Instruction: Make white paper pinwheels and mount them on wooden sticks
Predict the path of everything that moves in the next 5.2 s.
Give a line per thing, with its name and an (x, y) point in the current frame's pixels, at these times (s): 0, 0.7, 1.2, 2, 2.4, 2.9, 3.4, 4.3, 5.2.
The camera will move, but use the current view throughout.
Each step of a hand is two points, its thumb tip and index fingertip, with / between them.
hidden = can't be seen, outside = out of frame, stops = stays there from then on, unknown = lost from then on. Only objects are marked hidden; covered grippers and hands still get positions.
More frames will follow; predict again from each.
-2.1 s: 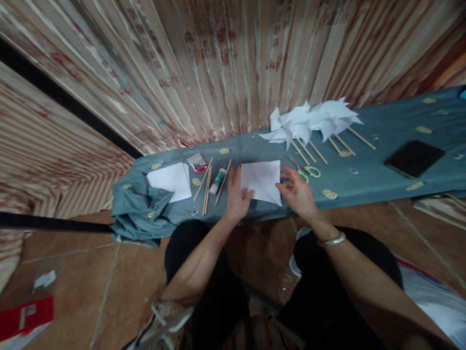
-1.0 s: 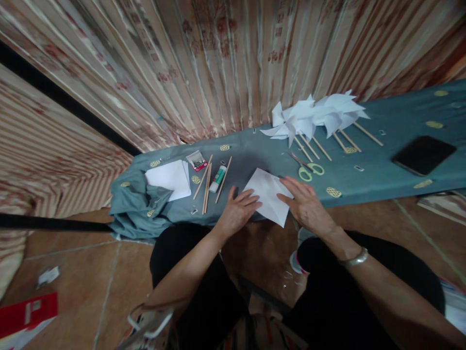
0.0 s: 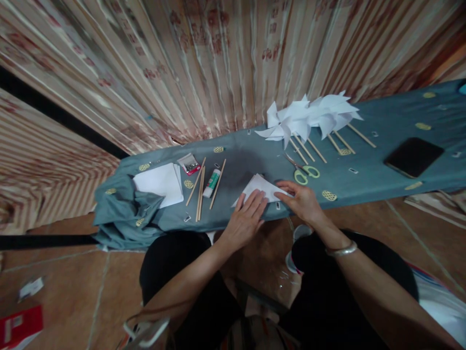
creased white paper square: (261, 188) (260, 189) (260, 189) (261, 191) (260, 192) (260, 192) (260, 191) (264, 195) (239, 171)
green-handled scissors: (301, 171) (301, 171) (301, 171) (301, 171) (301, 171) (301, 171) (301, 171) (302, 171) (293, 187)
left hand: (261, 220)/(267, 201) (263, 220)/(263, 197) (264, 221)/(263, 197) (262, 221)/(263, 198) (242, 231)/(243, 207) (238, 232)/(240, 210) (241, 220)/(237, 195) (248, 199)/(244, 194) (222, 176)/(219, 174)
right hand: (275, 193)/(275, 185) (274, 190)/(274, 182) (273, 190)/(274, 182) (290, 195)/(294, 179) (291, 195)/(296, 179) (302, 191)/(301, 178) (279, 196)/(280, 194) (301, 184)/(293, 182) (292, 199)/(288, 187)

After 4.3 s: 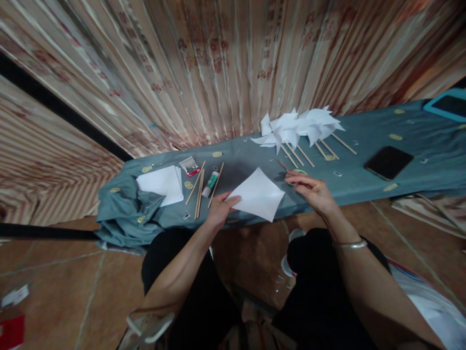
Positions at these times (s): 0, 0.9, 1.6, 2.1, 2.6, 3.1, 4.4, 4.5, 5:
creased white paper square: (258, 194) (236, 173) (225, 163) (232, 164) (235, 165) (234, 166) (239, 169) (240, 170) (242, 171)
green-handled scissors: (293, 174) (284, 187) (265, 200) (262, 202) stops
left hand: (243, 197)/(240, 194) (220, 176)/(218, 175) (213, 170)/(208, 169) (217, 172)/(214, 170) (220, 174)/(217, 171) (219, 173)/(218, 172) (223, 176)/(222, 174) stops
right hand: (290, 184)/(284, 183) (281, 196)/(279, 187) (264, 205)/(254, 203) (259, 207)/(250, 205) stops

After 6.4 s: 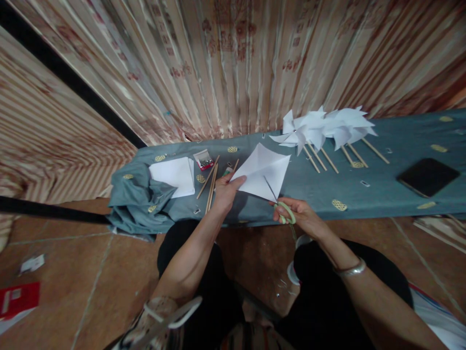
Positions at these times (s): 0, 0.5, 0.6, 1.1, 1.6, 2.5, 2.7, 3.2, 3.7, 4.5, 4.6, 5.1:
creased white paper square: (262, 171) (264, 171) (265, 172) (265, 173) (264, 172) (252, 166) (247, 169) (268, 209) (280, 181) (234, 160) (230, 158) (240, 158)
green-handled scissors: (279, 202) (279, 203) (280, 203) (280, 203) (280, 202) (287, 211) (313, 208) (302, 201) (301, 187) (270, 195) (263, 205) (255, 210)
left hand: (248, 178)/(245, 175) (249, 178)/(246, 176) (250, 178)/(248, 176) (250, 179)/(247, 176) (250, 178)/(247, 176) (239, 175)/(235, 173) (234, 177)/(230, 175) (253, 204)/(250, 202) (259, 193)/(255, 178) (238, 172)/(230, 167) (235, 170)/(227, 166) (242, 172)/(235, 165)
right hand: (275, 208)/(274, 213) (276, 206)/(275, 212) (276, 207)/(274, 212) (275, 208)/(273, 211) (275, 208)/(273, 212) (288, 218)/(281, 219) (311, 217)/(298, 210) (289, 207)/(293, 190) (287, 191)/(294, 182) (259, 201)/(259, 195) (254, 213)/(253, 207) (248, 216)/(246, 218)

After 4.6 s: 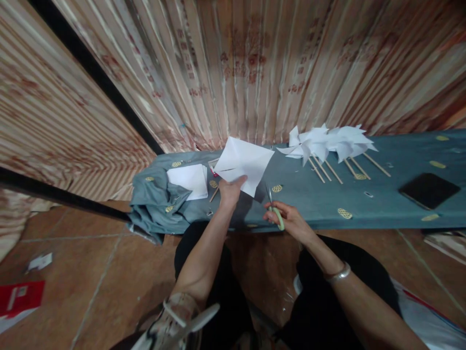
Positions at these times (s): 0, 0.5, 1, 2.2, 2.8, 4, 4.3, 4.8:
creased white paper square: (244, 165) (252, 166) (253, 167) (252, 167) (253, 169) (259, 173) (260, 173) (264, 174)
left hand: (248, 175)/(241, 172) (255, 178)/(248, 171) (255, 179)/(249, 175) (254, 179)/(249, 175) (253, 179)/(250, 178) (260, 185)/(256, 181) (260, 186)/(256, 182) (261, 188)/(258, 184)
right hand: (266, 214)/(264, 211) (261, 216)/(258, 220) (260, 215)/(258, 219) (259, 217)/(258, 218) (259, 216)/(259, 217) (261, 214)/(260, 213) stops

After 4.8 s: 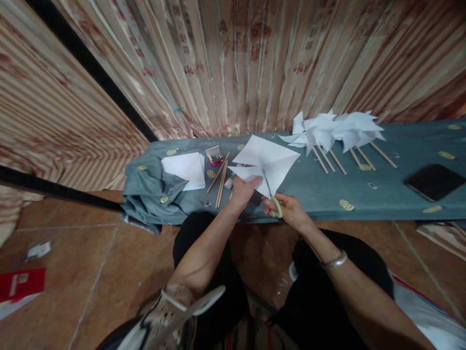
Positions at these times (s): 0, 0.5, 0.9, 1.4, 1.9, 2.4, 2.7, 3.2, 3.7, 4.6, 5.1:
creased white paper square: (265, 163) (266, 164) (264, 165) (249, 162) (282, 191) (293, 178) (291, 172) (292, 167) (276, 164) (270, 164) (274, 163)
green-handled scissors: (272, 197) (272, 197) (272, 197) (287, 201) (316, 181) (325, 177) (325, 179) (323, 179) (305, 178) (309, 175) (314, 173)
left hand: (262, 178)/(258, 174) (263, 179)/(259, 175) (263, 178)/(259, 175) (251, 175)/(246, 169) (268, 199)/(267, 197) (278, 197)/(270, 199) (271, 178)/(263, 186) (255, 163)/(257, 169) (285, 184)/(277, 178) (300, 193)/(289, 179) (300, 200)/(286, 176)
right hand: (262, 204)/(262, 205) (263, 202)/(261, 203) (261, 203)/(261, 204) (280, 204)/(278, 208) (303, 184)/(303, 182) (308, 177)/(316, 175) (306, 178)/(312, 178) (307, 177)/(314, 178) (289, 175)/(294, 175) (295, 171)/(301, 171) (298, 169)/(305, 168)

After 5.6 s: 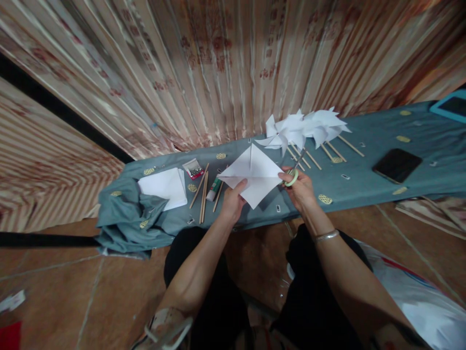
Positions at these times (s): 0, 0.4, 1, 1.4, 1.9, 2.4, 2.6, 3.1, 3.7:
creased white paper square: (252, 175) (246, 169) (231, 159) (238, 161) (239, 162) (237, 162) (236, 161) (236, 162) (243, 165)
green-handled scissors: (293, 174) (301, 173) (259, 208) stops
left hand: (250, 180)/(246, 177) (247, 180)/(242, 177) (239, 176)/(234, 171) (243, 178)/(238, 175) (244, 178)/(239, 178) (243, 178)/(238, 176) (242, 178)/(238, 174) (242, 177)/(237, 175) (247, 181)/(242, 177)
right hand: (278, 173)/(283, 170) (284, 171)/(289, 169) (255, 214)/(250, 216) (254, 210)/(249, 213) (254, 209)/(250, 214) (250, 213)/(249, 214) stops

